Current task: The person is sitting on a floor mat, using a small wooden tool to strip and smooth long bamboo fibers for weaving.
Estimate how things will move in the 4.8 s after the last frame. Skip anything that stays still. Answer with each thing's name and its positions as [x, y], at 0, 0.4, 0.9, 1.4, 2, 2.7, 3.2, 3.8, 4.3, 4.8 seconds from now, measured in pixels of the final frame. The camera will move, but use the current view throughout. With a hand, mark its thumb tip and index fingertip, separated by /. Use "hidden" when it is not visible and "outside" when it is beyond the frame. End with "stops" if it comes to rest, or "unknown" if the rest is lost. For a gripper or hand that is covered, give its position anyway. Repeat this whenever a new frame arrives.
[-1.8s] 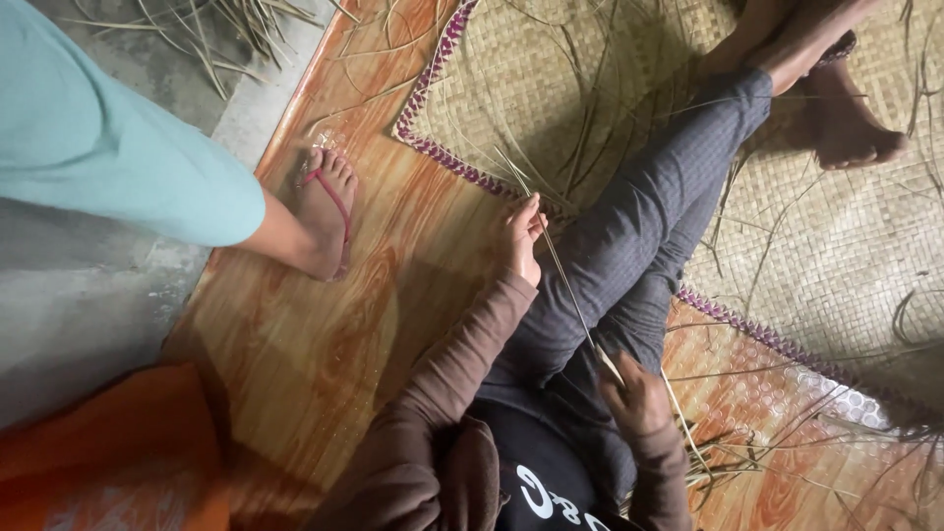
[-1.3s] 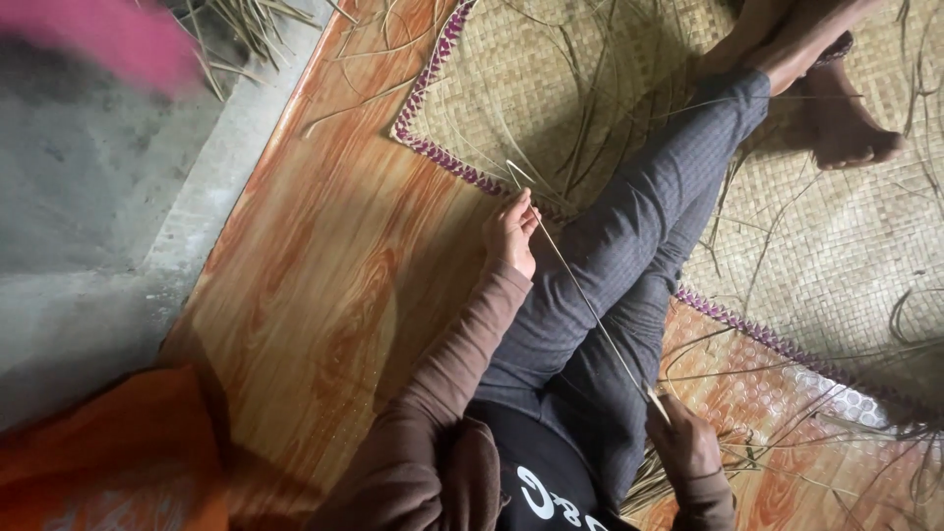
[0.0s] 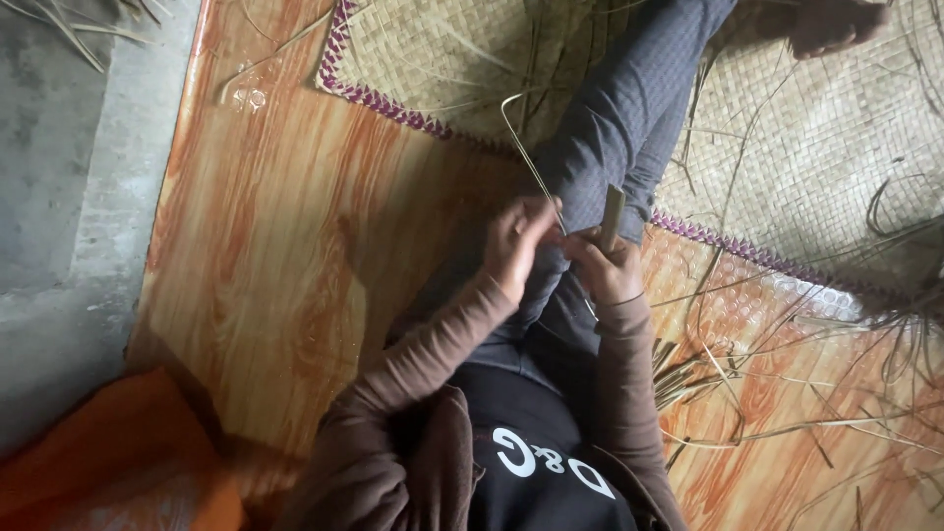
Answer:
flat wooden scraping tool: [611, 218] [587, 238] [567, 292] [612, 256] [591, 297] [644, 240] [637, 228] [606, 249] [565, 275] [545, 282]
long thin bamboo fiber strip: [552, 204] [551, 201] [547, 240] [566, 215] [560, 254] [588, 208] [593, 223] [580, 213] [545, 239] [526, 225]
left hand: [559, 205]/[558, 210] [557, 212]/[559, 212] [551, 189]/[551, 187] [569, 235]/[570, 233] [559, 201]/[558, 200] [594, 213]/[588, 221] [596, 234]/[594, 236] [584, 220]/[580, 225] [549, 188]/[545, 190] [522, 144]/[521, 141]
right hand: [574, 244]/[569, 251] [562, 257]/[554, 265] [552, 300]/[547, 308] [583, 271]/[574, 289] [564, 313]/[559, 324] [601, 250]/[607, 242] [602, 241]/[593, 258] [580, 259]/[572, 263] [550, 288]/[544, 287] [535, 301]/[532, 300]

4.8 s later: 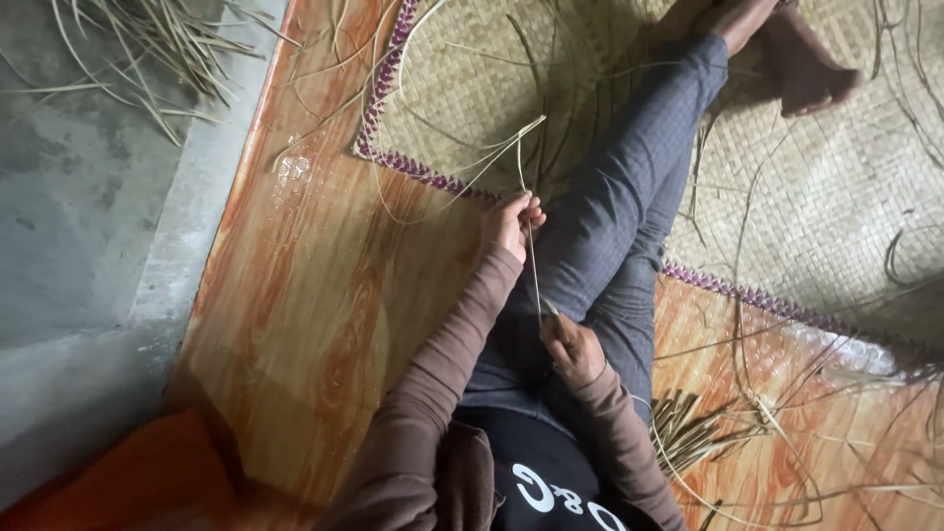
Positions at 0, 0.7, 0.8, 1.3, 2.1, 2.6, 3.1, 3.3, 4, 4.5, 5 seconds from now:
flat wooden scraping tool: [553, 320] [586, 357] [605, 359] [716, 304] [665, 245] [612, 253] [657, 243] [693, 254] [672, 279] [661, 282] [679, 331]
long thin bamboo fiber strip: [534, 268] [540, 272] [546, 269] [600, 231] [608, 242] [604, 235] [611, 284] [617, 288] [603, 279] [616, 296] [597, 296]
left hand: [528, 195]/[528, 193] [508, 170]/[512, 170] [511, 171]/[513, 171] [523, 185]/[524, 176] [580, 255]/[575, 253] [573, 275]/[578, 270] [606, 293]/[590, 300] [587, 305]/[577, 309] [577, 260]/[603, 240] [602, 292]/[595, 300] [539, 262]/[536, 267]
right hand: [544, 339]/[542, 338] [578, 379]/[573, 380] [589, 379]/[584, 381] [716, 306]/[720, 311] [644, 236]/[624, 243] [608, 251]/[608, 270] [641, 245]/[641, 265] [682, 248]/[675, 265] [661, 279]/[663, 288] [640, 277]/[638, 300] [669, 305]/[652, 338]

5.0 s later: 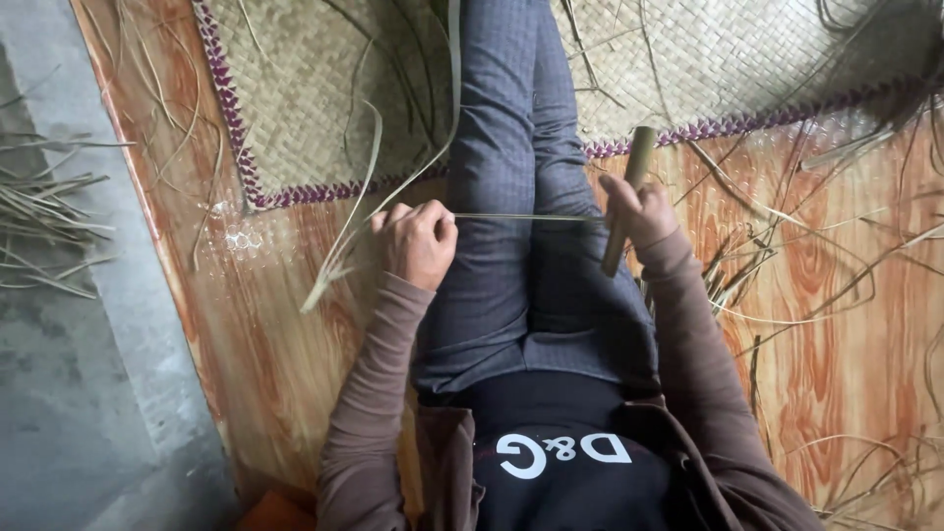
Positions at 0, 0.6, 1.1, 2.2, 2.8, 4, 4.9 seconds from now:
flat wooden scraping tool: [627, 202] [635, 203] [622, 206] [559, 215] [632, 185] [558, 212] [639, 233]
long thin bamboo fiber strip: [524, 217] [576, 227] [549, 231] [533, 265] [499, 263] [533, 247] [546, 242]
left hand: [445, 220]/[444, 226] [545, 228]/[544, 226] [498, 236]/[491, 240] [531, 269]/[525, 284] [380, 322]/[384, 336] [538, 260]/[534, 257] [490, 242]/[488, 248]
right hand: [604, 182]/[607, 223] [613, 181]/[616, 225] [599, 185]/[604, 228] [536, 216]/[552, 231] [616, 186]/[626, 190] [538, 217]/[558, 243] [608, 211]/[612, 253]

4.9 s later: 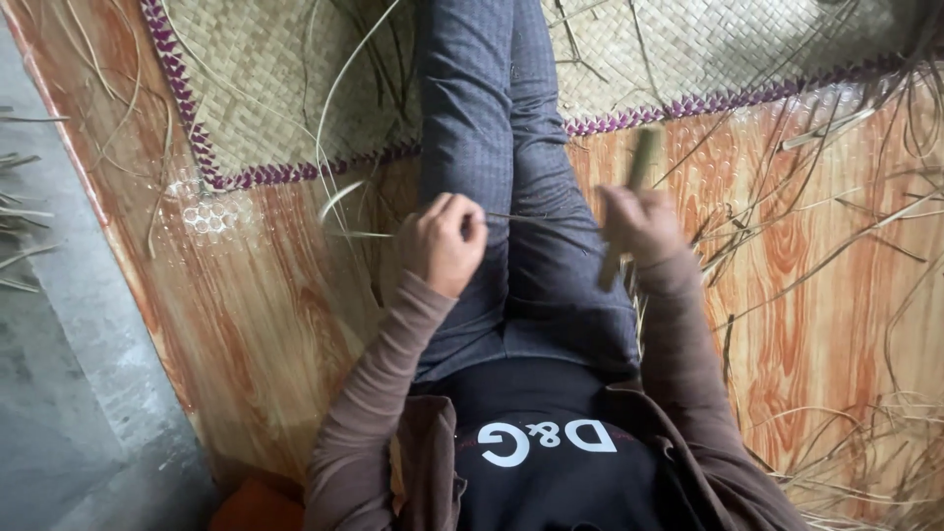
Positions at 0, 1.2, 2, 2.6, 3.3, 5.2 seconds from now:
flat wooden scraping tool: [627, 208] [604, 160] [567, 189] [623, 165] [577, 193] hidden
long thin bamboo fiber strip: [531, 220] [543, 243] [523, 225] [551, 230] [508, 246] [511, 190]
left hand: [473, 221]/[471, 228] [504, 300]/[495, 308] [523, 229]/[528, 199] [513, 264]/[511, 273] [462, 266]/[470, 262] [428, 221]/[432, 229]
right hand: [595, 185]/[599, 229] [589, 140]/[594, 172] [543, 170]/[560, 184] [615, 149]/[613, 166] [563, 197]/[558, 187] unknown

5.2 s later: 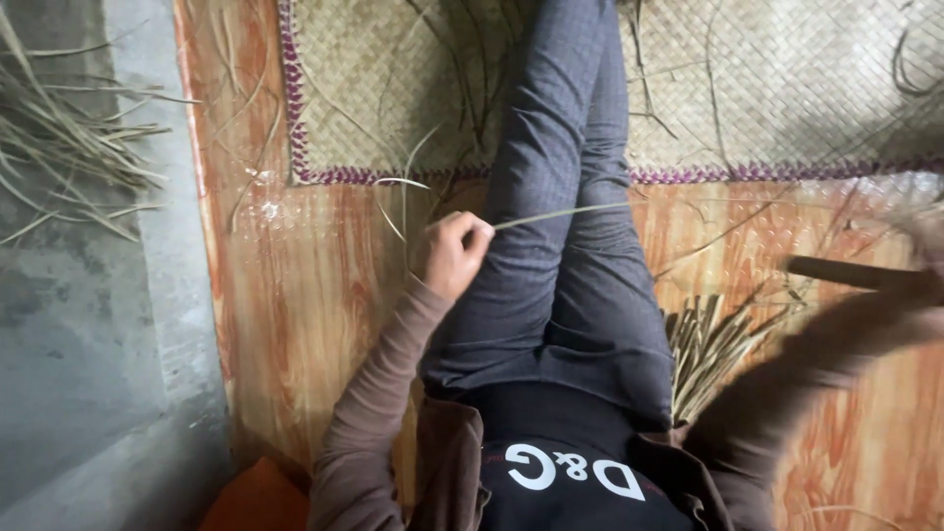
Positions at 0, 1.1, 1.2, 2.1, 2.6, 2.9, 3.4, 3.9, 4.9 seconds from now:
flat wooden scraping tool: hidden [681, 185] [692, 183] [599, 247] [675, 193] [712, 184] [678, 230] [634, 202] [551, 237]
long thin bamboo fiber strip: [568, 212] [603, 256] [600, 256] [571, 285] [582, 277] [560, 270] [600, 213] [594, 286] [586, 226]
left hand: [485, 231]/[487, 239] [548, 304]/[544, 318] [536, 307]/[533, 321] [572, 286]/[563, 301] [517, 341]/[517, 351] [426, 345]/[435, 352] [513, 287]/[518, 281] [561, 329]/[565, 333] [536, 269]/[539, 268]

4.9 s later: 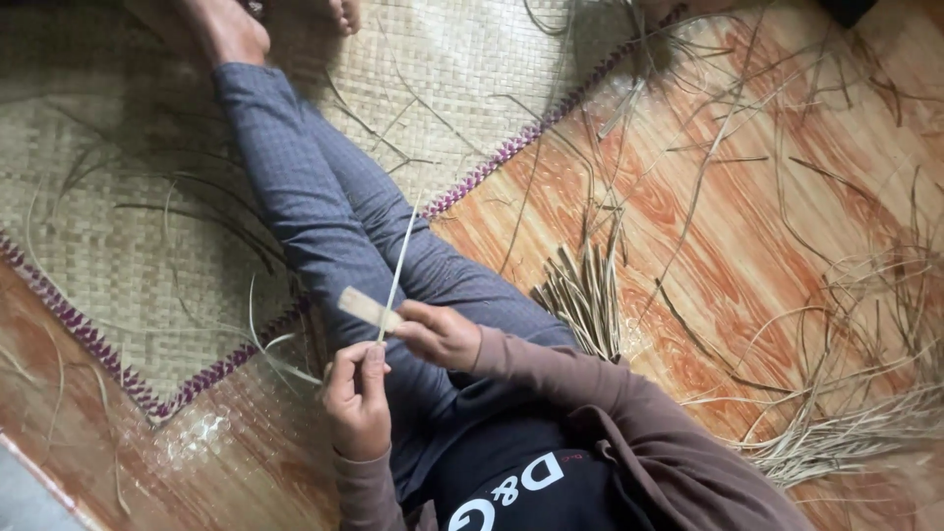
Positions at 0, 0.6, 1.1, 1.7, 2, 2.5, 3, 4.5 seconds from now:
flat wooden scraping tool: [378, 314] [361, 314] [431, 295] [407, 257] [384, 270] [403, 263] [389, 265] [431, 241]
long thin bamboo fiber strip: [394, 288] [408, 262] [340, 310] [385, 303] [393, 290] [429, 259] [409, 258] [377, 265]
left hand: [375, 355]/[378, 351] [366, 345]/[362, 343] [268, 320]/[253, 319] [407, 294]/[405, 293] [392, 299]/[392, 301] [340, 288]/[340, 281] [312, 316]/[325, 289] [333, 283]/[332, 290]
right hand: [401, 331]/[402, 336] [384, 328]/[381, 347] [438, 282]/[442, 302] [420, 273]/[416, 291] [398, 287]/[393, 303] [414, 289]/[415, 312] [400, 295]/[394, 307] [439, 266]/[434, 262]

